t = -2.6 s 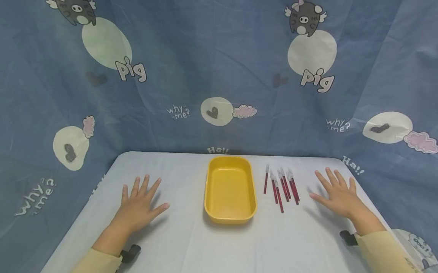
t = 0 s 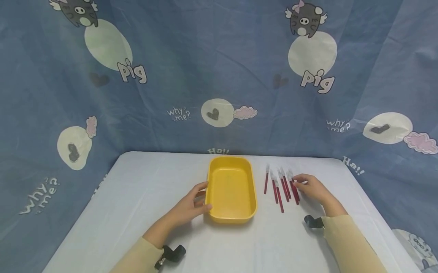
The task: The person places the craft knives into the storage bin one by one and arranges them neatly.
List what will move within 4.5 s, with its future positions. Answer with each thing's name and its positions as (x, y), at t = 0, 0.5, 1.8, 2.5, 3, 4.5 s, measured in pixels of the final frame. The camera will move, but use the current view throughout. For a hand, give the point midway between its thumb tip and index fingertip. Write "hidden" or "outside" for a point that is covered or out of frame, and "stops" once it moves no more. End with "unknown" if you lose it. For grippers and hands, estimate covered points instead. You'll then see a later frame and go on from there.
red craft knife with clear cap: (295, 186) (295, 186) (296, 185) (298, 186) (296, 183) (261, 175)
right hand: (286, 182) (286, 182) (287, 183) (289, 183) (288, 179) (254, 173)

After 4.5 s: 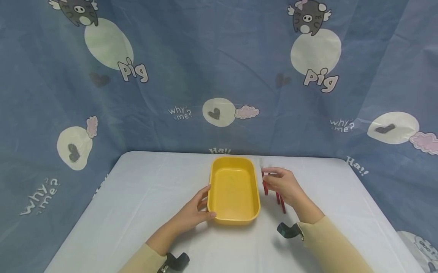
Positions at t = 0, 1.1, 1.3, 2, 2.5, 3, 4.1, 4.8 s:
red craft knife with clear cap: (263, 176) (230, 180) (226, 182) (223, 190) (223, 190) (222, 191) (218, 193) (218, 193)
right hand: (256, 173) (223, 178) (219, 180) (215, 186) (216, 185) (215, 186) (224, 178) (256, 176)

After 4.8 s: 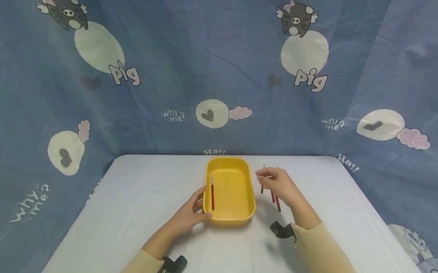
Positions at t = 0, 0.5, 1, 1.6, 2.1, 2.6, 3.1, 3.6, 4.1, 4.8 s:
red craft knife with clear cap: (290, 187) (290, 187) (290, 187) (290, 187) (291, 186) (291, 186) (292, 184) (290, 185) (281, 184) (256, 182)
right hand: (250, 175) (275, 174) (282, 180) (281, 185) (281, 184) (282, 182) (283, 181) (281, 181) (272, 180) (249, 177)

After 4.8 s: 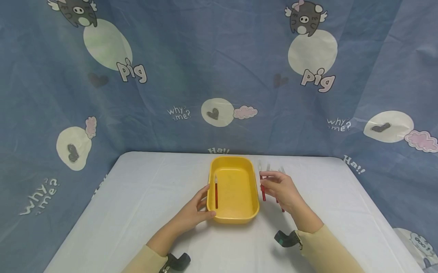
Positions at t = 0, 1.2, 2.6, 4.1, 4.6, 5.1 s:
red craft knife with clear cap: (261, 181) (229, 183) (224, 189) (219, 191) stops
right hand: (253, 176) (221, 180) (215, 185) (217, 183) (225, 177) (241, 173)

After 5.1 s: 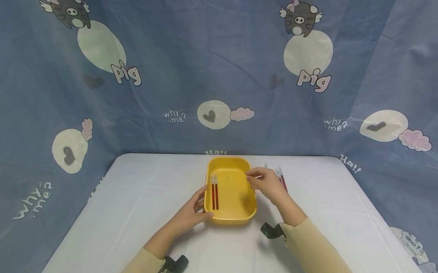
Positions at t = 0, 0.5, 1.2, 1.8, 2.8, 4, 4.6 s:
red craft knife with clear cap: (283, 181) (283, 181) (283, 181) (283, 181) (286, 184) (289, 185) (274, 187)
right hand: (240, 176) (262, 174) (278, 179) (277, 182) (277, 182) (280, 183) (265, 185)

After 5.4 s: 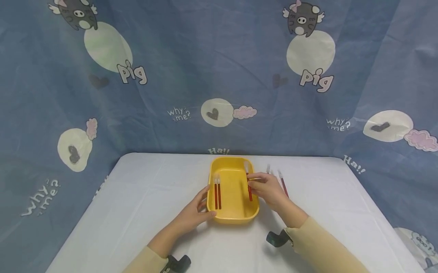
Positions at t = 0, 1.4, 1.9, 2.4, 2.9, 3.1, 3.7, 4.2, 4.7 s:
red craft knife with clear cap: (248, 181) (226, 185) (227, 188) (226, 189) (226, 189) (226, 189) (224, 191) stops
right hand: (241, 180) (218, 184) (219, 186) (218, 187) (218, 187) (219, 186) (219, 187) (220, 184) (227, 178)

